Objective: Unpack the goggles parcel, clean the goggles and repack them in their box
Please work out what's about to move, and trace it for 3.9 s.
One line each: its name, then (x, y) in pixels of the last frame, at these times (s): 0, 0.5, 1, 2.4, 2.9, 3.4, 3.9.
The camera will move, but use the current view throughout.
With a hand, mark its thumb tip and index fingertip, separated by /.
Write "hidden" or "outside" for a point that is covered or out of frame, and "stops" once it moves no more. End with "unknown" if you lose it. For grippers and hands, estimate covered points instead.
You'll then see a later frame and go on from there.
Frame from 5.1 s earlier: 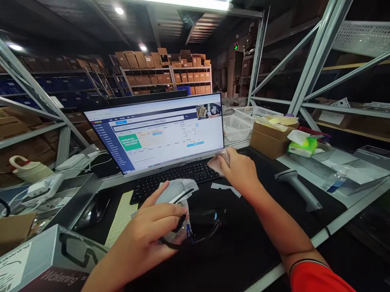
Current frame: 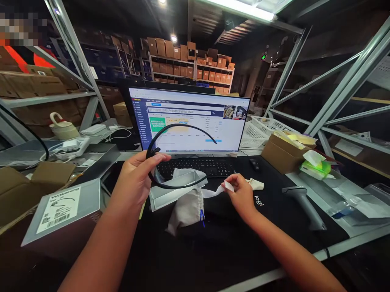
black-framed goggles: (172, 156) (178, 159) (180, 162) (191, 182) (205, 188) (215, 198) (196, 163)
translucent lens film strip: (216, 191) (219, 205) (211, 203) (260, 196) (248, 183) (222, 182) (194, 165)
left hand: (164, 155)/(164, 155) (170, 158)/(170, 158) (173, 160)/(174, 160) (183, 173)/(183, 177) (199, 198)/(197, 197) (207, 204)/(205, 202) (192, 175)/(189, 171)
right hand: (223, 184)/(226, 183) (238, 209)/(221, 206) (217, 207)/(218, 207) (245, 183)/(244, 188) (239, 185)/(237, 184) (240, 191)/(232, 186) (234, 200)/(231, 192)

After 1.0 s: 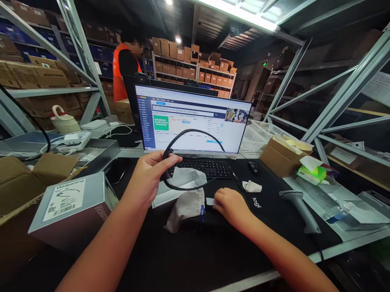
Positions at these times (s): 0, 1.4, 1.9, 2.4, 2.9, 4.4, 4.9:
black-framed goggles: (185, 159) (194, 179) (207, 186) (218, 195) (201, 161) (241, 149) (232, 154)
translucent lens film strip: (211, 202) (253, 194) (243, 182) (223, 180) (203, 161) (243, 152) (231, 157)
frosted plastic sleeve: (189, 174) hidden hidden hidden hidden (188, 173) (182, 157)
left hand: (179, 156)/(178, 157) (187, 170)/(186, 174) (201, 195)/(199, 195) (209, 200)/(208, 198) (196, 172)/(193, 168) (174, 171)/(171, 171) (172, 156)/(169, 157)
right hand: (216, 207)/(217, 206) (246, 182)/(244, 188) (240, 184)/(238, 183) (242, 189)/(234, 184) (235, 199)/(232, 191) (249, 150)/(245, 152) (241, 152)/(239, 152)

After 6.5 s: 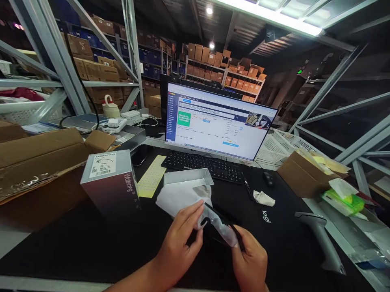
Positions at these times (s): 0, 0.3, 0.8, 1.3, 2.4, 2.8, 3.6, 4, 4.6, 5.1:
black-framed goggles: (217, 222) (211, 222) (217, 224) (216, 218) (200, 236) (199, 227) (198, 232) (208, 214) (243, 184) (230, 198)
frosted plastic sleeve: (180, 199) (184, 202) (192, 181) (198, 200) (204, 243) (202, 227) (198, 232) (208, 214) (242, 183) (229, 198)
gray pouch with blue drawstring: (203, 192) (203, 192) (203, 192) (203, 192) (203, 192) (203, 192) (203, 192) (203, 192) (203, 194) (184, 212)
left hand: (196, 228)/(205, 213) (188, 211)/(195, 210) (214, 211)/(218, 218) (195, 234)/(193, 235) (173, 235)/(192, 217) (172, 239)/(183, 221) (191, 249)/(188, 235) (200, 221)/(202, 224) (200, 199)/(204, 194) (178, 212)/(179, 207)
right hand: (237, 236)/(228, 228) (233, 233)/(221, 224) (230, 227)/(217, 218) (217, 227)/(213, 229) (213, 233)/(208, 240) (218, 237)/(227, 193) (226, 204)/(220, 210) (234, 203)/(209, 199) (250, 192)/(251, 178) (240, 208)/(237, 187)

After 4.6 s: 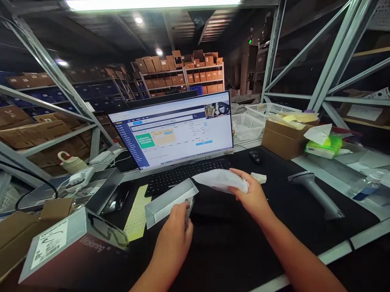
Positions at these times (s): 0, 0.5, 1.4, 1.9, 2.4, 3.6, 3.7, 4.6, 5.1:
black-framed goggles: (222, 180) (212, 202) (196, 233) (203, 238) hidden hidden hidden hidden hidden
frosted plastic sleeve: (221, 180) (211, 202) (197, 233) (205, 239) (218, 239) hidden hidden hidden hidden
gray pouch with blue drawstring: (188, 209) (174, 239) (174, 230) (164, 231) (178, 235) (208, 215) (207, 217) (216, 200) (205, 200)
left hand: (185, 218)/(188, 209) (163, 245)/(168, 236) (174, 251)/(175, 221) (178, 258)/(175, 218) (199, 262)/(210, 219) (225, 269)/(223, 288) (215, 274)/outside (195, 210)/(199, 218) (192, 217)/(197, 221)
right hand: (229, 186)/(228, 170) (224, 208)/(216, 187) (214, 225)/(204, 226) (216, 238)/(211, 242) (211, 226)/(203, 222) (226, 223)/(224, 215) (229, 237)/(223, 223) (251, 178)/(252, 169) (210, 215)/(201, 192)

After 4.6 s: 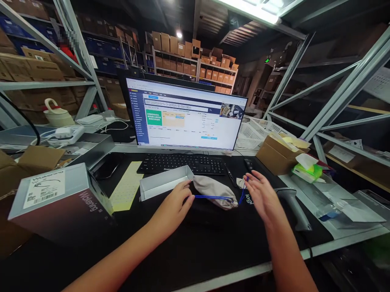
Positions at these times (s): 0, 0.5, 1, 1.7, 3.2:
gray pouch with blue drawstring: (214, 191) (204, 189) (203, 189) (183, 239) (197, 236)
black zippered glasses case: (207, 219) (207, 219) (207, 219) (188, 222) (197, 240)
left hand: (194, 195)/(193, 204) (191, 200)/(193, 206) (189, 206)/(189, 191) (179, 264)/(191, 256) (175, 256)/(176, 242)
right hand: (251, 179)/(251, 173) (205, 204)/(200, 181) (210, 200)/(202, 179) (201, 238)/(188, 228) (224, 248)/(220, 230)

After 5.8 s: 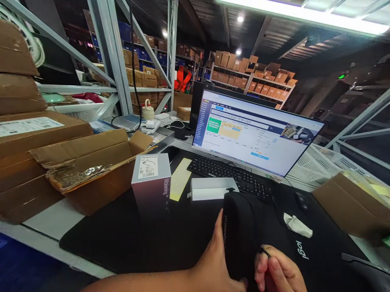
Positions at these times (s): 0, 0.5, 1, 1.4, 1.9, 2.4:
black zippered glasses case: (243, 235) (262, 247) (265, 240) (268, 243) (267, 238) (263, 234)
small silver cardboard tray: (212, 188) (212, 188) (224, 205) (223, 207) (226, 204) (222, 203)
left hand: (243, 288)/(222, 210) (236, 289)/(254, 231) (210, 218)/(214, 225) (208, 221)/(211, 222) (207, 218)/(210, 220) (214, 219)/(215, 209)

